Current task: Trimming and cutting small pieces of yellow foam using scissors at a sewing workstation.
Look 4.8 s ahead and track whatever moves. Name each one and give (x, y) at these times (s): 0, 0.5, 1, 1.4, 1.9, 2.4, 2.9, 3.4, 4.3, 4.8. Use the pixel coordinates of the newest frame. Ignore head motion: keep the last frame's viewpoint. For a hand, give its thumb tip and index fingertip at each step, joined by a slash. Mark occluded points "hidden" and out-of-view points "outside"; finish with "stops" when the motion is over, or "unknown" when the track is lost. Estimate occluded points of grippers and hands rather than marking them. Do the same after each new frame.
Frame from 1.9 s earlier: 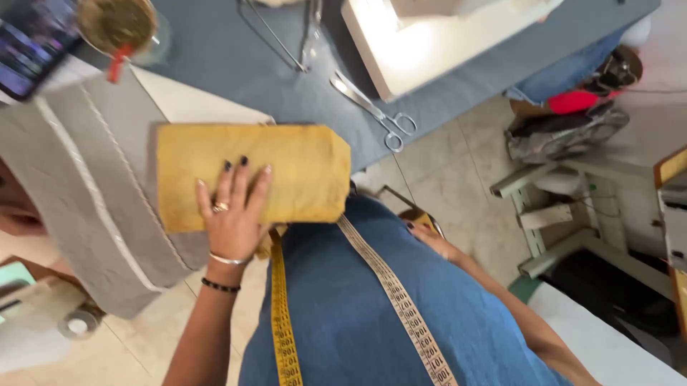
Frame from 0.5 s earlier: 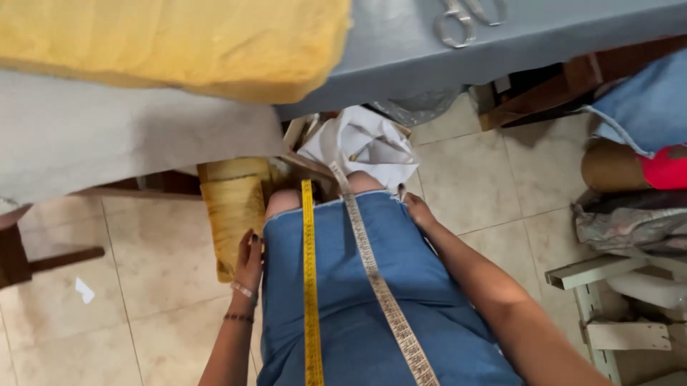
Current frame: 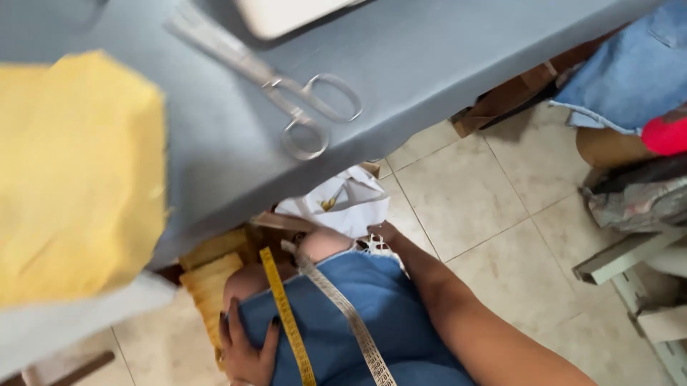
cardboard box: (317, 214) (320, 199) (288, 204) (243, 212) (299, 254) (287, 268) (275, 288) (264, 308) stops
white fabric bag: (338, 204) (329, 195) (322, 155) (250, 188) (279, 241) (317, 254) (313, 247) (305, 243) (310, 241) (309, 204)
right hand: (365, 229)/(366, 227) (363, 224)/(368, 226) (377, 188)/(379, 188) (313, 212)/(329, 183) (353, 309)/(345, 300) (396, 260)/(383, 223) (381, 245)/(373, 213) (347, 268)/(338, 253) (364, 278)/(351, 274) (348, 239)/(338, 234)

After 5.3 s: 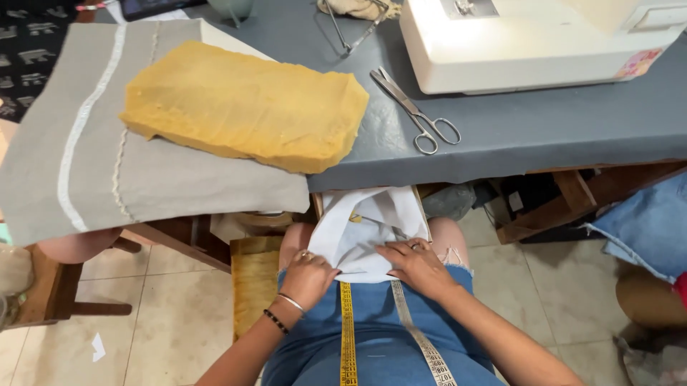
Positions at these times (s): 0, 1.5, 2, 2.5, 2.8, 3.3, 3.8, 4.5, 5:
yellow foam slab: (245, 105) (235, 121) (219, 255) (298, 269) (306, 268) (310, 272) (311, 273) stops
metal scissors: (414, 112) (418, 125) (418, 179) (418, 224) (418, 249) (396, 247) (391, 250) (401, 250) (400, 255)
white fabric bag: (368, 233) (373, 217) stops
left hand: (339, 272)/(329, 271) (302, 145)/(305, 128) (293, 363)/(297, 326) (361, 286)/(362, 283) (372, 283)/(365, 272) (362, 236)/(341, 217) (353, 233)/(347, 221) (358, 243)/(351, 218) (355, 233)/(339, 231)
right hand: (388, 273)/(375, 247) (440, 142)/(445, 124) unknown

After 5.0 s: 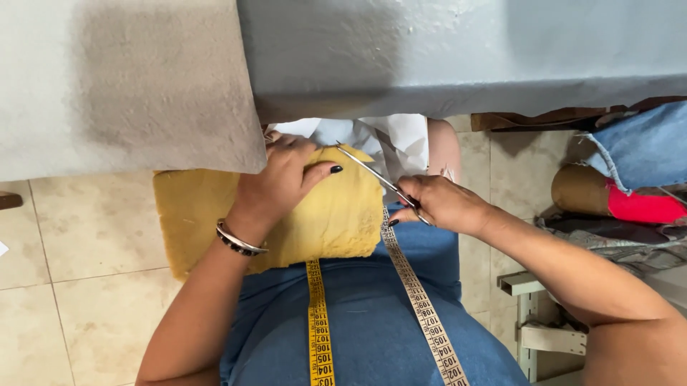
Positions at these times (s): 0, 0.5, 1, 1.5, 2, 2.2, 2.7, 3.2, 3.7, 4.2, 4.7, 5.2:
yellow foam slab: (274, 211) (282, 214) (279, 213) (277, 213) (277, 213) (276, 215) (274, 215) (276, 213) (278, 213) (270, 214) (268, 212) (231, 226)
metal scissors: (386, 184) (393, 181) (391, 168) (380, 178) (390, 174) (404, 178) (372, 178) (404, 174) (376, 186) (396, 173) (371, 185) (405, 184)
left hand: (333, 167)/(308, 156) (347, 190)/(332, 169) (342, 178)/(325, 165) (328, 173)/(312, 161) (325, 168)/(309, 161) (323, 162)/(310, 159) (316, 157)/(309, 151) (325, 187)/(307, 155) (338, 176)/(318, 157) (326, 178)/(302, 154) (315, 165)/(293, 157) (325, 207)/(277, 172)
right hand: (395, 219)/(409, 202) (411, 236)/(416, 187) (401, 207)/(414, 189) (390, 226)/(399, 194) (398, 214)/(413, 198) (406, 234)/(424, 191) (379, 221)/(397, 195) (402, 222)/(410, 194) (380, 228)/(391, 203) (396, 220)/(409, 204) (370, 226)/(388, 206) (413, 233)/(399, 223)

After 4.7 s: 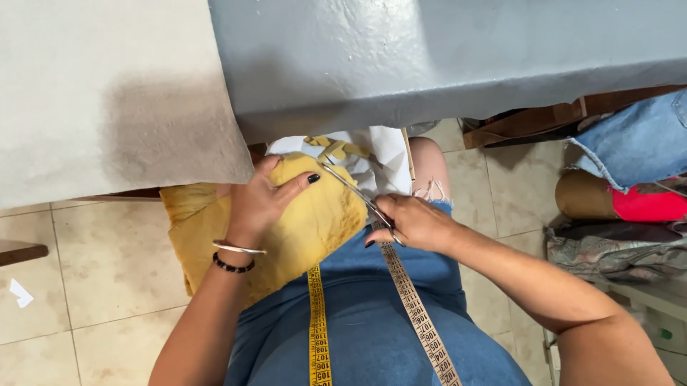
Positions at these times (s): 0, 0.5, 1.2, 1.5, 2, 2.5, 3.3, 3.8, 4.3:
yellow foam slab: (270, 231) (236, 238) (286, 249) (279, 243) (275, 231) (278, 240) (279, 237) (282, 240) (283, 242)
metal scissors: (364, 199) (392, 192) (378, 185) (381, 180) (377, 202) (375, 200) (370, 201) (392, 192) (372, 199)
left hand: (310, 184)/(291, 180) (318, 215)/(274, 190) (343, 285)/(331, 242) (347, 228)/(332, 192) (337, 204)/(333, 174) (334, 203)/(327, 177) (324, 200)/(328, 180) (327, 203)/(329, 178) (329, 205)/(308, 171)
right hand: (366, 237)/(383, 218) (401, 235)/(393, 231) (358, 224)/(349, 210) (364, 226)/(362, 209) (380, 253)/(396, 221) (377, 234)/(393, 229) (379, 241)/(396, 222) (401, 232)/(411, 212) (382, 243)/(394, 207)

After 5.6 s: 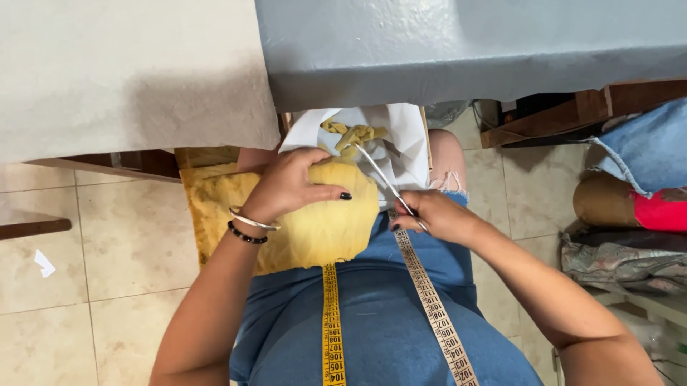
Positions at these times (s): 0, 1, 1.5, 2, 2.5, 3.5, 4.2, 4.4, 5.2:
yellow foam slab: (288, 217) (288, 222) (287, 213) (302, 216) (322, 194) (320, 195) (304, 224) stops
metal scissors: (391, 187) (378, 196) (407, 215) (369, 199) (392, 200) (403, 188) (384, 189) (391, 182) (387, 182)
left hand: (345, 197)/(334, 160) (336, 174)/(326, 152) (332, 165)/(317, 138) (332, 161)/(312, 141) (324, 170)/(317, 148) (320, 167)/(321, 155) (345, 174)/(345, 155) (343, 174)/(341, 155) (338, 181)/(332, 170)
right hand: (391, 227)/(404, 216) (376, 230)/(393, 222) (390, 246)/(404, 223) (363, 235)/(379, 224) (394, 249)/(395, 207) (403, 231)/(403, 208) (385, 227)/(402, 212) (398, 221)/(413, 205) (398, 220)/(412, 202)

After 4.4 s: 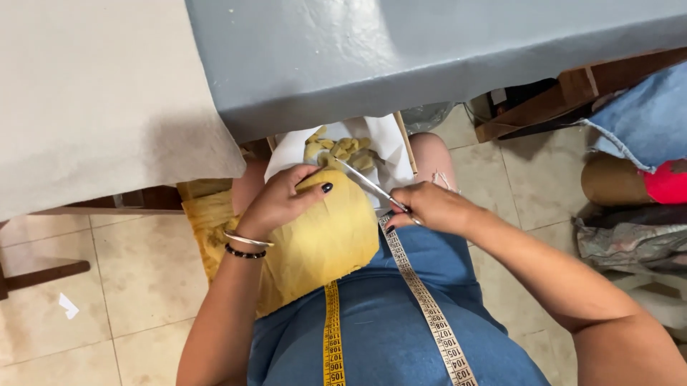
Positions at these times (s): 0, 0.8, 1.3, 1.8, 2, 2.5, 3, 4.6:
yellow foam slab: (295, 241) (297, 246) (305, 241) (304, 238) (300, 239) (312, 239) (305, 236) (290, 242)
metal scissors: (378, 191) (375, 191) (379, 186) (379, 186) (388, 180) (382, 183) (386, 183) (371, 200)
left hand: (328, 190)/(326, 171) (324, 197)/(320, 187) (331, 192)/(333, 178) (331, 187)/(329, 178) (329, 198)/(318, 182) (332, 191)/(334, 179) (329, 190)/(323, 177) (328, 205)/(315, 170)
right hand: (388, 228)/(402, 211) (390, 227)/(402, 208) (404, 236)/(402, 191) (395, 219)/(407, 196) (407, 215)/(417, 191) (400, 224)/(405, 185) (412, 223)/(417, 188) (384, 252)/(388, 208)

